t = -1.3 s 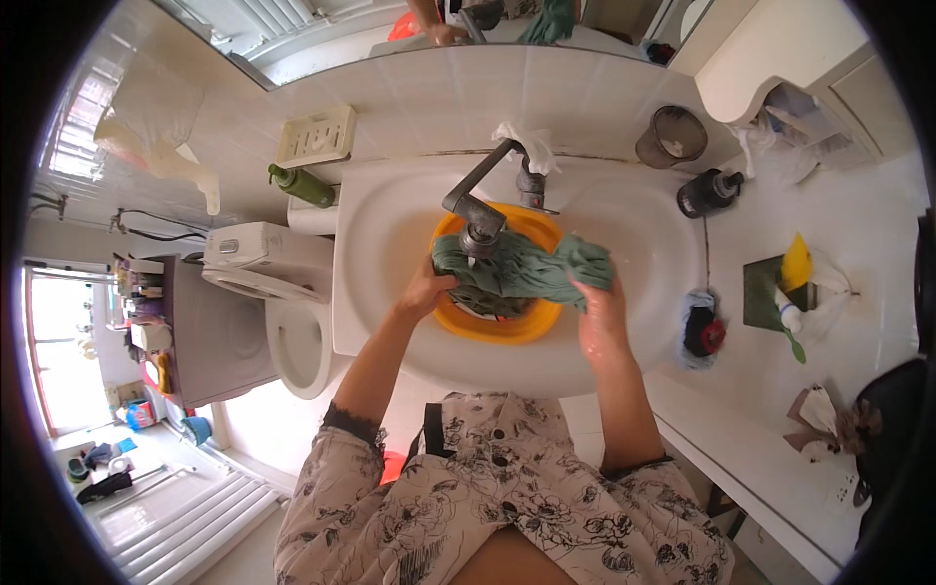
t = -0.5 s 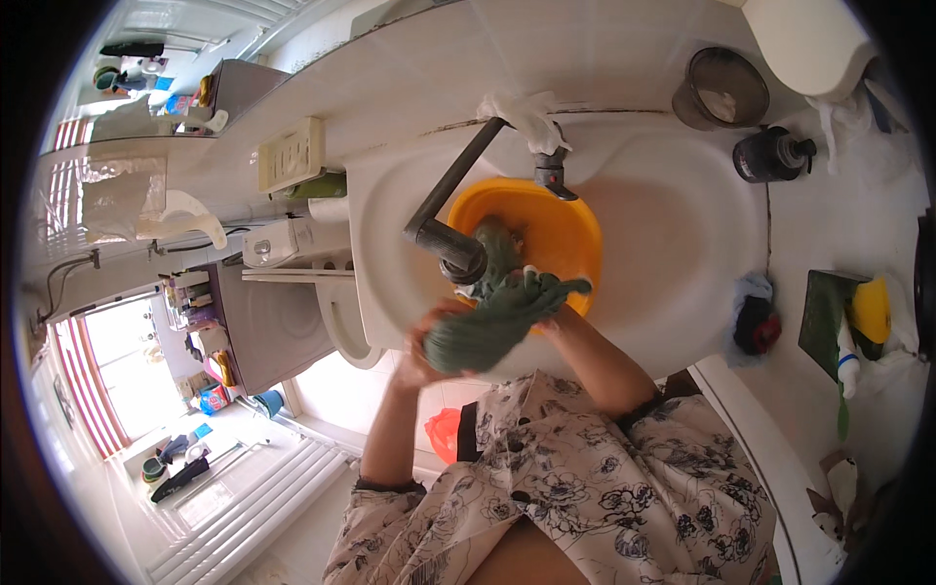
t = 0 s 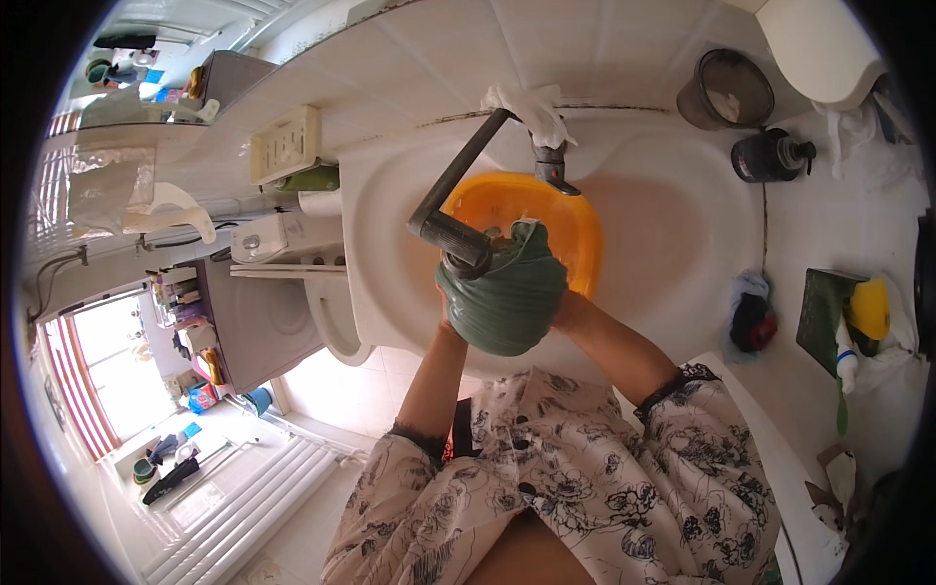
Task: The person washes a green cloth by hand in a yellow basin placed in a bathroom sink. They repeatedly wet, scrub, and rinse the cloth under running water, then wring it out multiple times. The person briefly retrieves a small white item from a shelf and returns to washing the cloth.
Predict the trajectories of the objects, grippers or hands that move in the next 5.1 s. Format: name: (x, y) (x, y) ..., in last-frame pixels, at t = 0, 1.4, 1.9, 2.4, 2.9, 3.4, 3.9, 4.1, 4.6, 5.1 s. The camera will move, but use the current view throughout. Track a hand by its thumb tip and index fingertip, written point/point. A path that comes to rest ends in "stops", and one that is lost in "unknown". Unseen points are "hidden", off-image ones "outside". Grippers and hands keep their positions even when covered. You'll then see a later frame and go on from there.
green cloth: (506, 297) (504, 281) (492, 304) (559, 304) (566, 302) (539, 305) (507, 312) (492, 315) (500, 317) (581, 294)
yellow plastic basin: (521, 249) (521, 249) (521, 249) (519, 248) (513, 246) (478, 275) (443, 294) (425, 309) (437, 311) (522, 256)
left hand: (439, 269)/(478, 232) (457, 236)/(485, 238) (512, 277)/(524, 267) (479, 254)/(469, 241) (452, 276)/(442, 268) (415, 297)/(408, 288) (389, 293)/(382, 285) (382, 287)/(374, 279) (398, 284)/(380, 264) (459, 274)/(452, 269)
right hand: (515, 252)/(487, 244) (518, 257)/(515, 237) (500, 341)/(493, 319) (600, 278)/(579, 275) (600, 277)/(576, 279) (574, 276)/(549, 280) (537, 283)/(511, 290) (520, 286)/(493, 297) (528, 292)/(500, 300) (618, 279)/(594, 275)

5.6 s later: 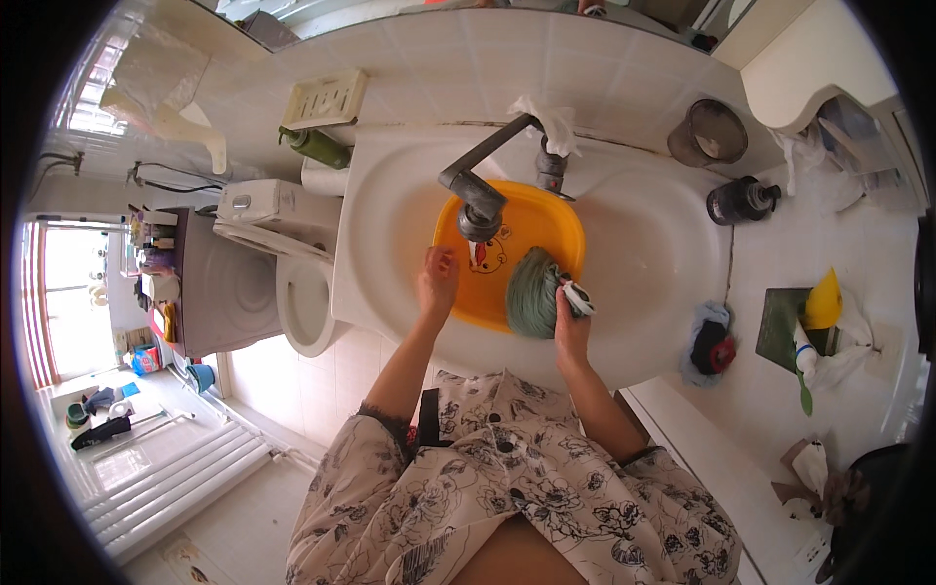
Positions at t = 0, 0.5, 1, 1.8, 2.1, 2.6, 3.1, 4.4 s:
green cloth: (538, 294) (489, 266) (493, 264) (500, 272) (500, 277) (504, 283) (507, 275) (498, 250)
left hand: (455, 259)/(450, 246) (439, 245)/(478, 241) (477, 258)/(486, 265) (491, 279)/(489, 279) (464, 281)/(469, 273) (434, 253)/(437, 246) (480, 255)/(482, 239) (484, 284)/(488, 261)
right hand: (560, 290)/(563, 281) (493, 292)/(487, 269) (494, 293)/(493, 267) (519, 299)/(533, 284) (542, 277)/(538, 275) (619, 237)/(600, 227) (561, 247)/(551, 240) (498, 275)/(488, 259)

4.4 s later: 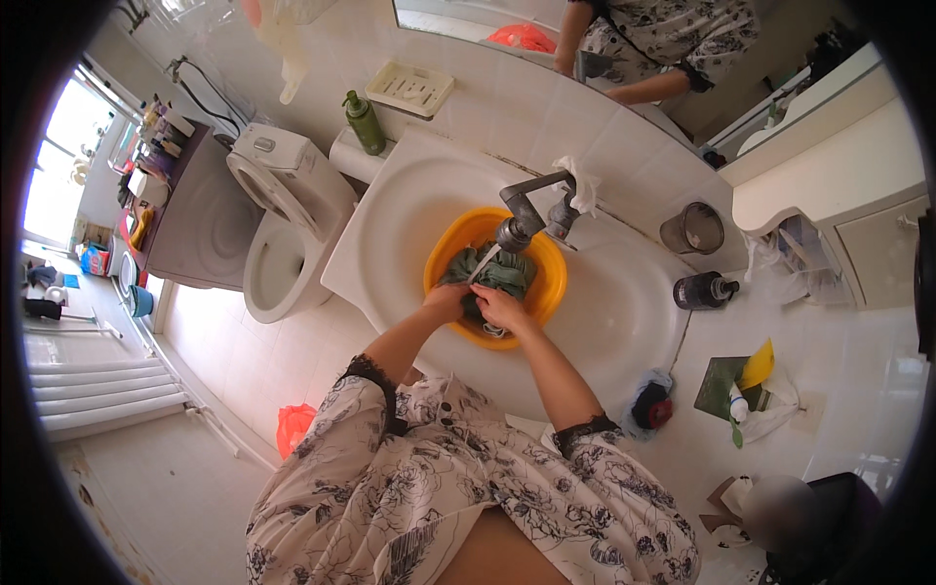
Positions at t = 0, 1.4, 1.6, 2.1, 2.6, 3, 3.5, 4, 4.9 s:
green cloth: (491, 278) (481, 296) stops
left hand: (462, 306)/(471, 288) (509, 281)/(510, 277) (500, 291)/(503, 268) (234, 162)/(255, 156) (150, 154)/(159, 141) (159, 128)/(172, 119) (170, 112)/(178, 101) (172, 113)/(180, 103) (257, 138)/(276, 133)
right hand: (480, 302)/(474, 286) (532, 262)/(545, 247) (497, 298)/(506, 284) (255, 164)/(257, 156) (166, 129)/(168, 122) (169, 113)/(172, 101) (180, 110)/(177, 98) (179, 111)/(175, 98) (259, 151)/(274, 147)

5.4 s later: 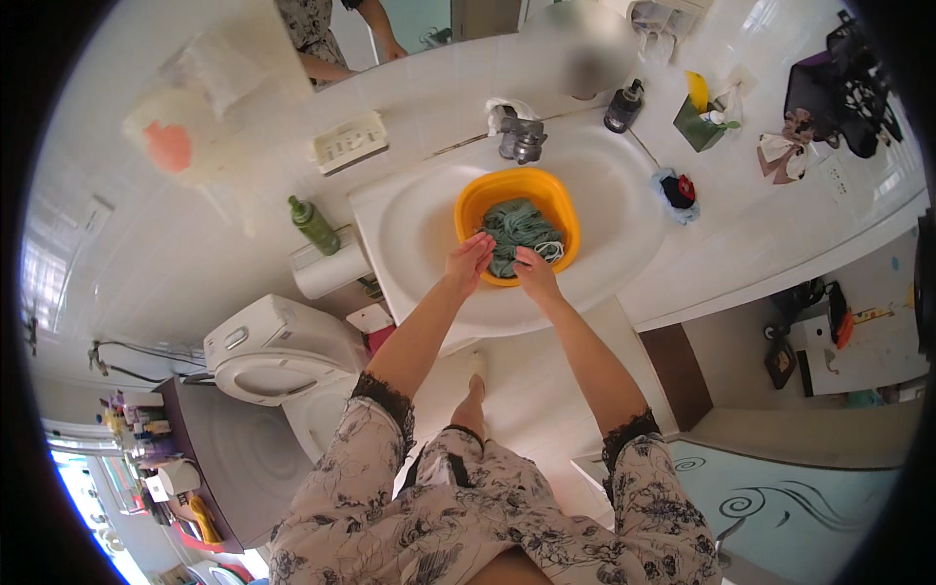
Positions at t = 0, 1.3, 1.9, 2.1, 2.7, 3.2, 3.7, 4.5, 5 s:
green cloth: (521, 234) (525, 207) (505, 235) (508, 245) (531, 214) (515, 241) (510, 255) (525, 224) (514, 255)
left hand: (481, 242)/(485, 232) (511, 230)/(494, 234) (500, 249)/(481, 235) (493, 246)/(478, 240) (508, 237)/(499, 232) (510, 247)/(492, 231) (487, 243)/(477, 233) (504, 250)/(489, 233) (496, 258)/(480, 247)
right hand: (516, 265)/(518, 247) (540, 211)/(538, 210) (505, 242)/(503, 222) (502, 238)/(501, 230) (535, 219)/(529, 199) (513, 241)/(510, 225) (495, 231)/(494, 232) (538, 229)/(532, 216) (506, 239)/(500, 223)

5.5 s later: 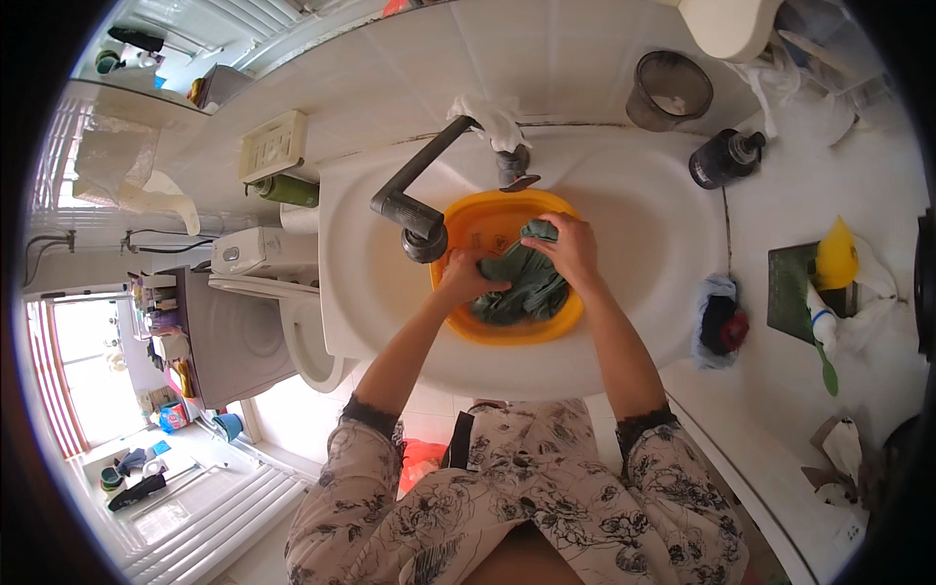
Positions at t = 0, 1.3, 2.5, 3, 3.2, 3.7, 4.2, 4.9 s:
green cloth: (521, 281) (514, 284) (521, 285) (513, 269) (511, 279) (512, 259) (512, 296) (512, 277)
left hand: (506, 286)/(489, 262) (512, 266)/(499, 251) (497, 277)/(488, 254) (521, 268)/(509, 235) (521, 254)/(507, 233) (512, 307)/(511, 275) (478, 297)/(492, 256) (506, 255)/(496, 228)
right hand: (526, 242)/(543, 218) (508, 240)/(514, 233) (544, 264)/(559, 241) (520, 263)/(525, 234) (524, 254)/(528, 236) (540, 307)/(544, 288) (582, 265)/(569, 271) (517, 257)/(519, 228)

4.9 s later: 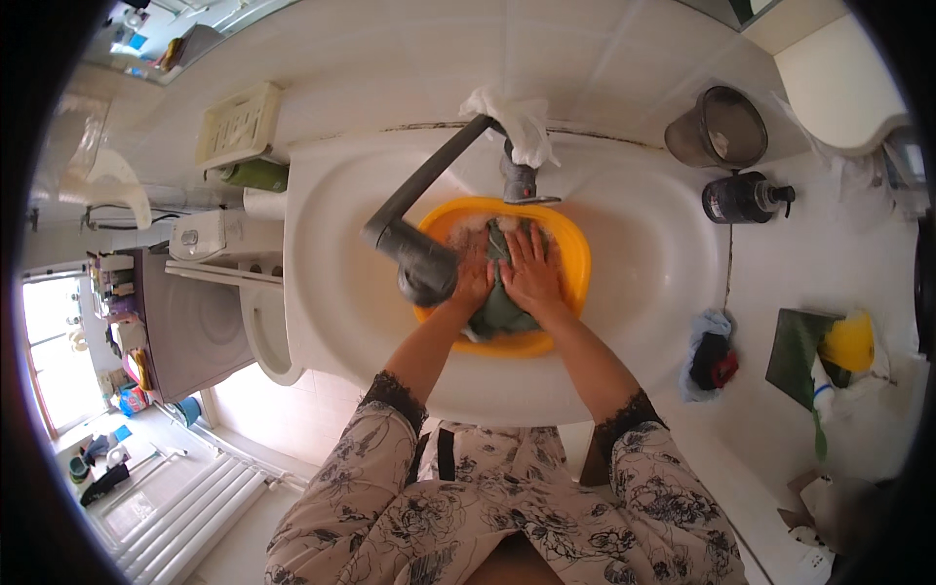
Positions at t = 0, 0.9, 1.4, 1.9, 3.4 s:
green cloth: (499, 287) (521, 303) (495, 294) (502, 293) (495, 311)
left hand: (494, 263)/(486, 232) (485, 278)/(504, 262) (485, 265)/(505, 263) (475, 264)/(488, 268) (482, 295)/(482, 257)
right hand: (506, 265)/(511, 235) (604, 259)/(592, 251) (500, 251)/(508, 248) (521, 231)/(526, 229) (477, 297)/(477, 258)

